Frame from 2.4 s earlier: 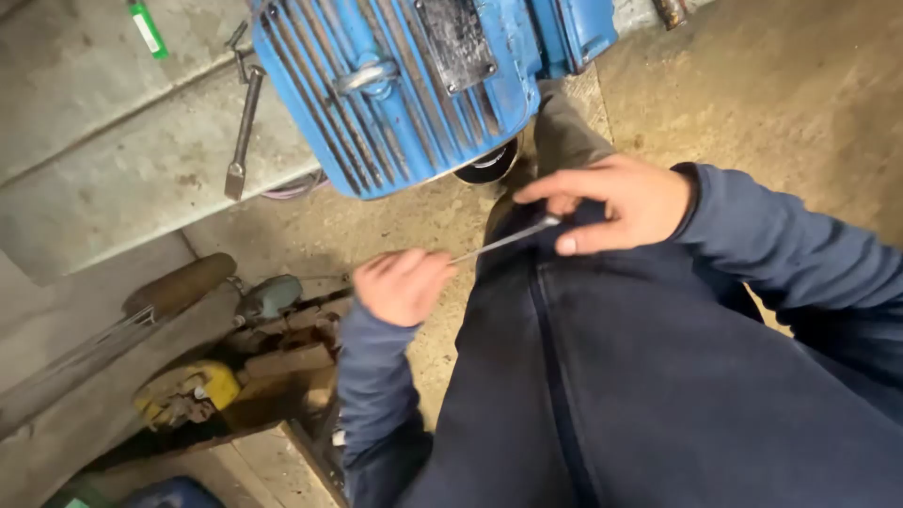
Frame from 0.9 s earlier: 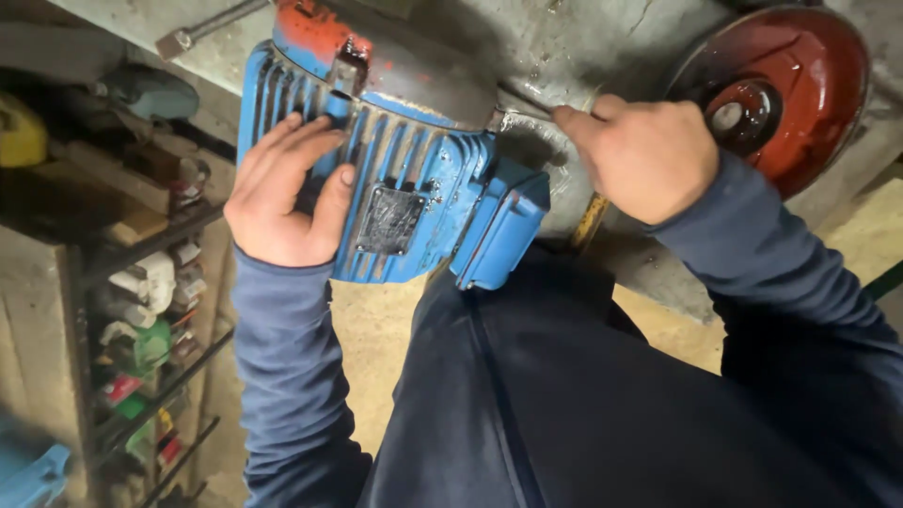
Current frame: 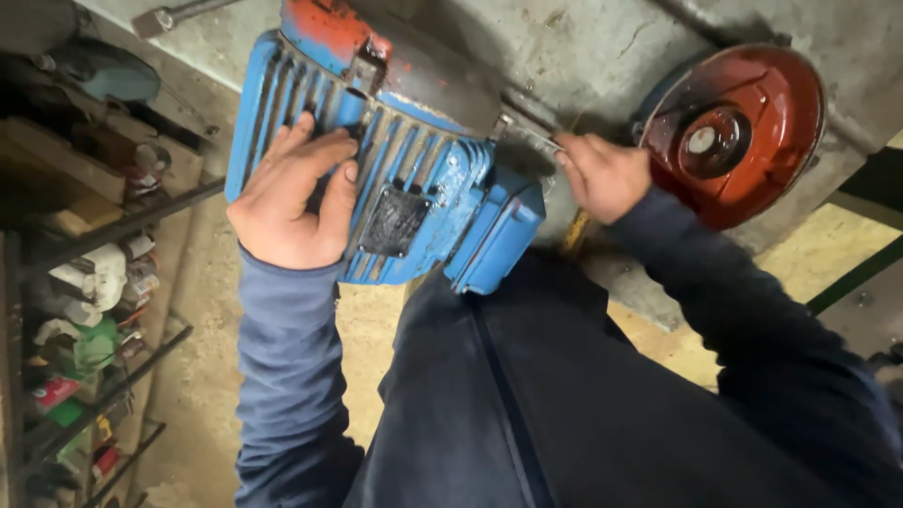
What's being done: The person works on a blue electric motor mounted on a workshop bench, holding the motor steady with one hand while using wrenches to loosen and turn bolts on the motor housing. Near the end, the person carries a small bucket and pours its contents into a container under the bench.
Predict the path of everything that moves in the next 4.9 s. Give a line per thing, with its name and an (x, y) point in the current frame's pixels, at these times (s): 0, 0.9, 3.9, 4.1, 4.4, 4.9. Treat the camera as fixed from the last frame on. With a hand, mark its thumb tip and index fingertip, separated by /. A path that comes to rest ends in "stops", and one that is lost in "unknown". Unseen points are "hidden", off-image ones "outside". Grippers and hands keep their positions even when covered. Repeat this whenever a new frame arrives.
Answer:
silver combination wrench: (556, 143) (570, 148) (530, 119) (529, 125) (562, 116) (551, 127)
right hand: (559, 158)/(557, 140) (580, 162)/(572, 140) (542, 132)/(537, 113) (548, 138)/(542, 119) (555, 132)/(552, 107) (546, 138)/(549, 107)

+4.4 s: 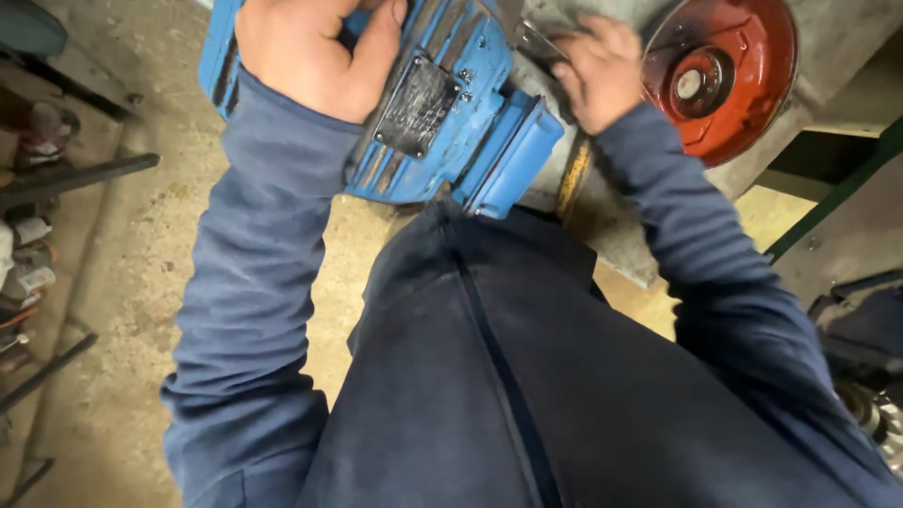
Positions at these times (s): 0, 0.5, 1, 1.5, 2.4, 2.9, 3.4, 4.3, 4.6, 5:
silver combination wrench: (564, 56) (561, 56) (569, 46) (573, 77) (573, 62) (566, 66) (568, 55) (571, 64) (571, 57) (555, 83)
left hand: (384, 23)/(391, 7) (371, 9)/outside (385, 12)/outside (384, 13)/outside (392, 12)/outside (383, 11)/outside (389, 14)/outside (396, 17)/outside (399, 17)/(401, 1) (396, 21)/(402, 7)
right hand: (557, 72)/(554, 49) (557, 65)/(558, 39) (582, 68)/(571, 40) (560, 83)/(564, 67) (566, 65)/(570, 54) (569, 76)/(573, 61) (570, 66)/(580, 60) (581, 75)/(580, 63) (575, 68)/(588, 65) (549, 90)/(554, 84)

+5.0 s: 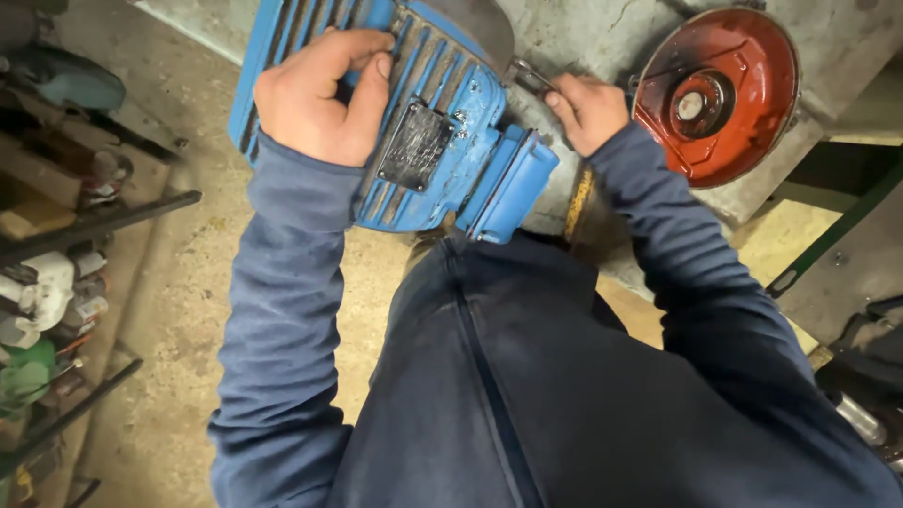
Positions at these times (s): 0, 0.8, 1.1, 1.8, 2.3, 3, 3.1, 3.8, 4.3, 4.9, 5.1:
silver combination wrench: (556, 89) (561, 74) (556, 104) (570, 58) (565, 82) (571, 76) (566, 92) (566, 92) (559, 67) (575, 91) (583, 86)
left hand: (377, 59)/(381, 46) (368, 60)/(375, 40) (374, 62)/(381, 40) (382, 56)/(381, 38) (378, 60)/(381, 42) (374, 62)/(376, 45) (379, 64)/(380, 50) (380, 75)/(388, 63) (362, 65)/(368, 47) (378, 60)/(381, 43) (391, 62)/(396, 46)
right hand: (549, 97)/(555, 90) (559, 86)/(574, 80) (550, 111)/(554, 104) (572, 74)/(585, 62) (561, 92)/(570, 85) (571, 91)/(585, 84) (553, 98)/(563, 92) (566, 100)/(583, 92) (554, 80)/(566, 74) (572, 95)/(583, 87) (580, 99)/(590, 85)

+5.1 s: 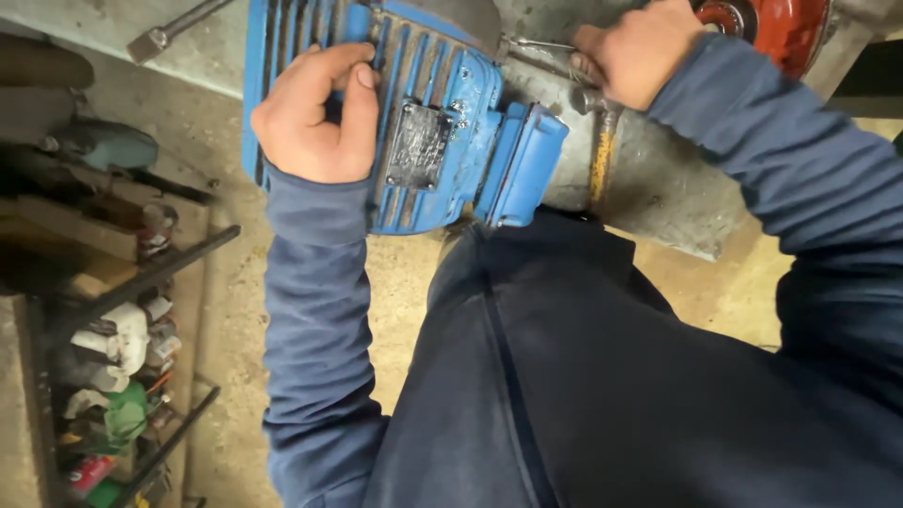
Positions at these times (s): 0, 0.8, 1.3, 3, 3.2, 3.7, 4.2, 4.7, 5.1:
silver combination wrench: (578, 49) (561, 66) (571, 51) (560, 78) (574, 78) (570, 68) (551, 73) (556, 66) (519, 62)
left hand: (358, 65)/(360, 48) (362, 71)/(364, 54) (353, 59)/(357, 53) (365, 71)/(370, 74) (367, 71)/(368, 73) (361, 85)/(365, 66) (337, 89)/(346, 71) (334, 90)/(335, 70) (344, 102)/(344, 83)
right hand: (576, 64)/(587, 47) (558, 76)/(570, 66) (565, 61)/(586, 52) (554, 86)/(557, 78) (566, 85)/(585, 84) (566, 79)/(584, 73) (546, 83)/(560, 72) (560, 76)/(572, 59) (549, 65)/(555, 53)

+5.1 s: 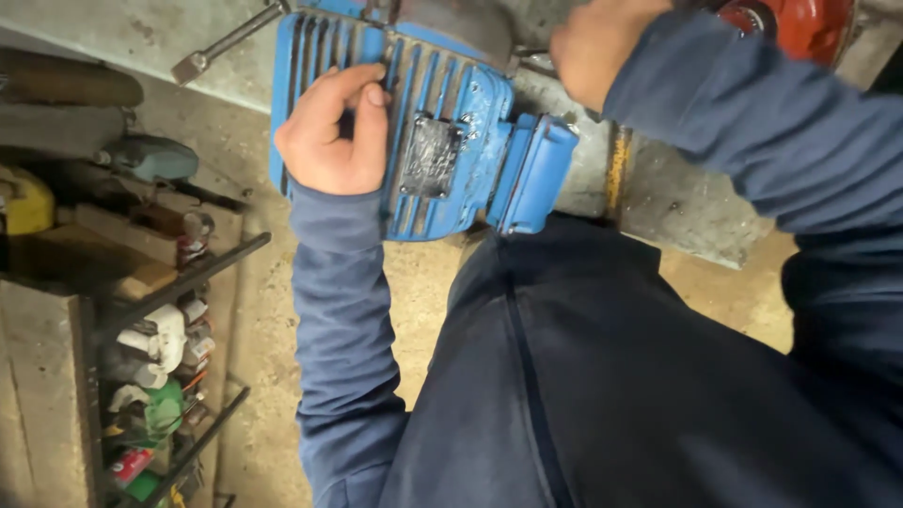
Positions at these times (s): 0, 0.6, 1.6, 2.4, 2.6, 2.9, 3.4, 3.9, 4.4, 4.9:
silver combination wrench: (547, 54) (594, 111) (587, 104) (572, 94) (581, 95) (582, 88) (573, 90) (571, 87) (580, 74) (570, 62)
left hand: (371, 87)/(372, 68) (399, 97)/(401, 91) (403, 102)/(398, 94) (403, 111)/(396, 103) (402, 109)/(393, 102) (402, 114)/(394, 106) (403, 110)/(393, 102) (404, 111)/(385, 105) (413, 102)/(396, 97) (408, 99)/(395, 92)
right hand: (577, 57)/(584, 45) (592, 121)/(597, 109) (585, 111)/(591, 98) (570, 106)/(575, 90) (582, 107)/(585, 88) (602, 104)/(595, 81) (577, 97)/(580, 79) (579, 101)/(581, 87) (602, 90)/(585, 54) (596, 86)/(591, 53)

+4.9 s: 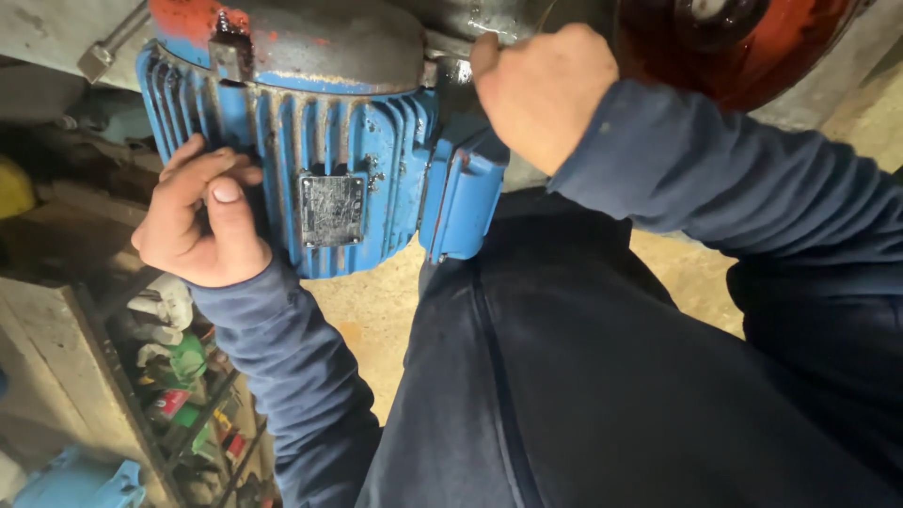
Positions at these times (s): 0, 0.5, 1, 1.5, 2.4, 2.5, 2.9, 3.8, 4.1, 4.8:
silver combination wrench: (474, 55) (524, 85) (508, 175) (574, 80) (533, 91) (537, 84) (547, 81) (529, 35) (474, 63) (493, 68)
left hand: (227, 176)/(227, 154) (217, 183)/(220, 170) (241, 186)/(239, 171) (235, 192)/(241, 177) (232, 187)/(238, 170) (231, 186)/(238, 169) (224, 188)/(231, 177) (217, 190)/(218, 174) (217, 188)/(215, 173) (222, 194)/(222, 178)
right hand: (510, 84)/(500, 41) (527, 89)/(525, 65) (524, 216)/(493, 135) (561, 73)/(563, 79) (533, 78)/(531, 80) (538, 73)/(533, 75) (551, 75)/(541, 76) (536, 76)/(529, 9) (513, 90)/(466, 46) (491, 76)/(476, 52)

